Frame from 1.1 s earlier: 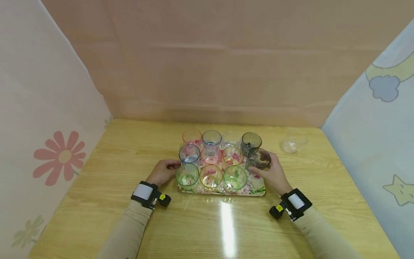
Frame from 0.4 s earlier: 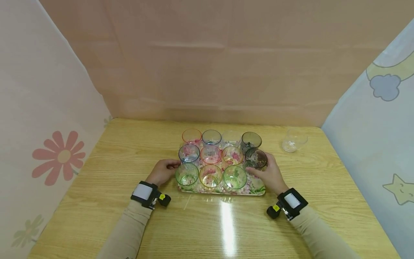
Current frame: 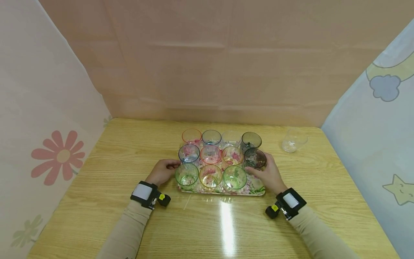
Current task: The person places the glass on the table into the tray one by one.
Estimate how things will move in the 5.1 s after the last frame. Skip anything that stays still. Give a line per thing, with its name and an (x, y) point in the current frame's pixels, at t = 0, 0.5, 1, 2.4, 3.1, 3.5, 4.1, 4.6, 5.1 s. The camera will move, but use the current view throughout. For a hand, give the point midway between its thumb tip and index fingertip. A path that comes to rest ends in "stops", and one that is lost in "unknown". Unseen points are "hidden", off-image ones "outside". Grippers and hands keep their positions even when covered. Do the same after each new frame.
right hand: (256, 160) (257, 160) (257, 160) (300, 136) (326, 121) (317, 132) (309, 136) (303, 136) (304, 137)

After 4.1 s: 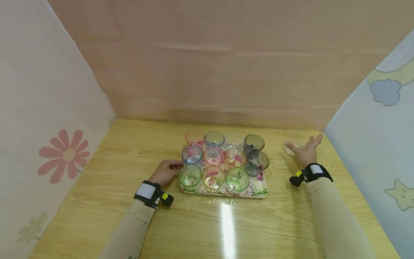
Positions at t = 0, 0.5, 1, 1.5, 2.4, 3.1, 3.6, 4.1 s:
clear colorless glass: (296, 143) (296, 144) (298, 145) (304, 146) (283, 168) (264, 184) (262, 184) (260, 183)
right hand: (312, 138) (306, 139) (307, 140) (311, 142) (288, 168) (266, 185) (264, 185) (262, 185)

